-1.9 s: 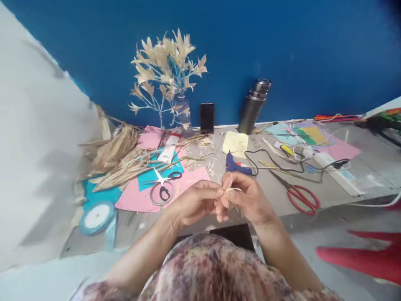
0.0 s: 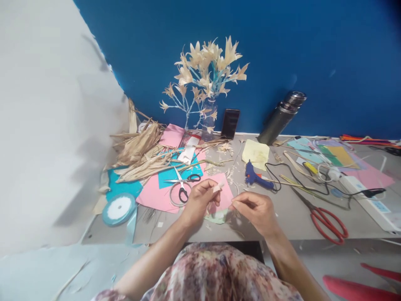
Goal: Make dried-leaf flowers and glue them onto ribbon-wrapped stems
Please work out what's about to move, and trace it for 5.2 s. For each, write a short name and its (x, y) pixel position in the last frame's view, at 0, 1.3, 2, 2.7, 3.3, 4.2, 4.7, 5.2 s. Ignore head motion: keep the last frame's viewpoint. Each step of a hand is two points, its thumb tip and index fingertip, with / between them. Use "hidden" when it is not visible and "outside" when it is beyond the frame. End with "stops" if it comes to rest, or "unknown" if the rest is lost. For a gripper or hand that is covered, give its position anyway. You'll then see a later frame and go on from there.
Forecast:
thin wire stem with dried-leaf bud: (217, 188) (230, 184) (242, 181) (243, 181) (242, 183) (233, 189) (226, 188) (229, 190)
left hand: (220, 188)/(218, 193) (229, 191)/(224, 196) (227, 191)/(223, 196) (201, 191)/(194, 206) (207, 196)/(202, 208) (223, 190)/(223, 200) (225, 195)/(221, 197) (228, 195)/(225, 200)
right hand: (234, 204)/(233, 208) (241, 189)/(238, 187) (246, 177)/(244, 182) (246, 179)/(245, 185) (245, 182)/(243, 188) (238, 185)/(235, 192) (240, 186)/(235, 190) (238, 189)/(233, 195)

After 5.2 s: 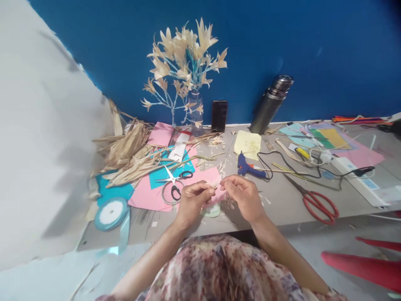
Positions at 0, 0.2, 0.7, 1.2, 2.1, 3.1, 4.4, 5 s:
thin wire stem with dried-leaf bud: (217, 185) (217, 188) (218, 189) (219, 190) (218, 181) (215, 180) (193, 164) (199, 171)
pale dried-leaf petals: hidden hidden hidden hidden hidden hidden (220, 134) (209, 173)
left hand: (216, 190)/(214, 195) (217, 192)/(215, 198) (218, 195)/(215, 191) (217, 193)/(217, 197) (199, 178)/(198, 185) (216, 181)/(210, 186) (190, 167)/(188, 176) (201, 167)/(197, 174)
right hand: (224, 183)/(221, 189) (220, 185)/(224, 194) (222, 185)/(222, 193) (222, 186)/(225, 195) (223, 178)/(226, 187) (219, 174)/(224, 185) (220, 132)/(222, 137) (212, 172)/(214, 177)

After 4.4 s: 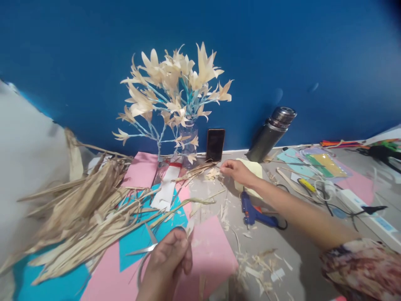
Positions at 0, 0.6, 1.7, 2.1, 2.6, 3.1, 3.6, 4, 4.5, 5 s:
thin wire stem with dried-leaf bud: (190, 227) (205, 261) outside outside (223, 292) outside (236, 300) (241, 293) (236, 276) (236, 191)
pale dried-leaf petals: (221, 170) (221, 262) outside outside (250, 290) (251, 295) (245, 285) (251, 292) hidden hidden
left hand: (187, 236)/(182, 248) (208, 257)/(200, 262) outside outside outside outside outside outside (245, 280)/(229, 279) (244, 187)/(231, 189)
right hand: (220, 168)/(223, 173) (227, 268)/(228, 263) outside outside/(271, 300) (251, 299)/(246, 289) outside/(240, 298) (252, 300)/(239, 277) (260, 293)/(256, 297) (255, 278)/(252, 278) (258, 222)/(256, 210)

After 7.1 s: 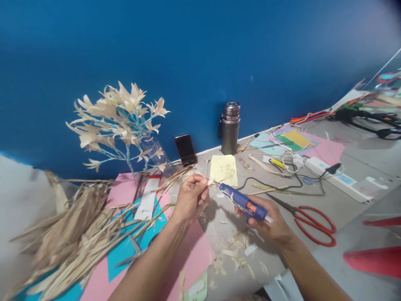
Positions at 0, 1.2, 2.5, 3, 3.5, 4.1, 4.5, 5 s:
blue hot glue gun: (244, 203) (239, 205) (219, 209) stops
thin wire stem with dried-leaf bud: (211, 183) (207, 185) (204, 221) (202, 233) (214, 238) (216, 242) (215, 240) (213, 256)
pale dried-leaf petals: (228, 196) (224, 196) (206, 218) (200, 217) (213, 225) (216, 235) (216, 229) (213, 252)
left hand: (210, 181)/(202, 182) (206, 182)/(199, 185) (205, 216)/(200, 220) (205, 236)/(198, 237) (216, 243)/(214, 250) (222, 250)/(217, 248) (215, 250)/(214, 253) (213, 259)/(208, 255)
right hand: (249, 222)/(238, 211) (242, 225)/(236, 213) (215, 221)/(213, 223) (222, 233)/(218, 237) (219, 229)/(221, 228) (222, 232)/(221, 234) (222, 224)/(223, 222) (219, 250)/(223, 255)

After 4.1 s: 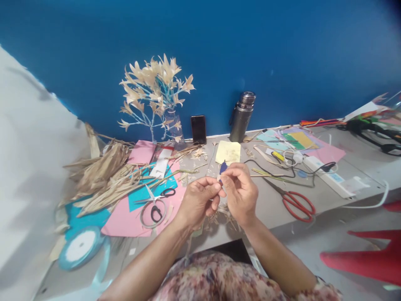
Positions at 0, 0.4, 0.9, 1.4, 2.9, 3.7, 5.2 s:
thin wire stem with dried-leaf bud: (219, 182) (218, 181) (216, 189) (216, 188) (216, 191) (217, 191) (216, 203)
pale dried-leaf petals: (220, 178) (221, 175) (217, 186) (217, 182) (217, 183) (220, 183) (219, 197)
left hand: (223, 185)/(219, 189) (219, 185)/(216, 190) (216, 189)/(211, 191) (218, 190)/(213, 187) (223, 195)/(220, 197) (221, 194)/(225, 198) (216, 202)/(220, 209)
right hand: (225, 175)/(224, 178) (226, 171)/(226, 174) (222, 184)/(223, 188) (222, 179)/(222, 181) (221, 185)/(219, 187) (224, 187)/(221, 188) (220, 200)/(220, 200)

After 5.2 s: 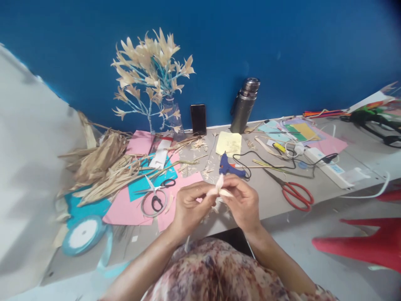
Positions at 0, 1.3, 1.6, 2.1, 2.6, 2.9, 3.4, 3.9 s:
thin wire stem with dried-leaf bud: (217, 192) (220, 200) (220, 197) (216, 195) (216, 199) (217, 201) (215, 197) (202, 180)
pale dried-leaf petals: (220, 186) (230, 186) (226, 189) (222, 191) (222, 194) (223, 196) (220, 192) (206, 177)
left hand: (217, 192)/(221, 198) (216, 196)/(217, 202) (222, 201)/(217, 195) (218, 197)/(215, 200) (216, 200)/(214, 204) (221, 205)/(216, 212) (218, 200)/(213, 206) (200, 181)/(200, 186)
right hand: (221, 190)/(221, 189) (233, 191)/(230, 188) (226, 195)/(227, 194) (221, 196)/(223, 196) (218, 201)/(220, 201) (221, 203)/(222, 202) (221, 199)/(219, 200) (204, 187)/(204, 192)

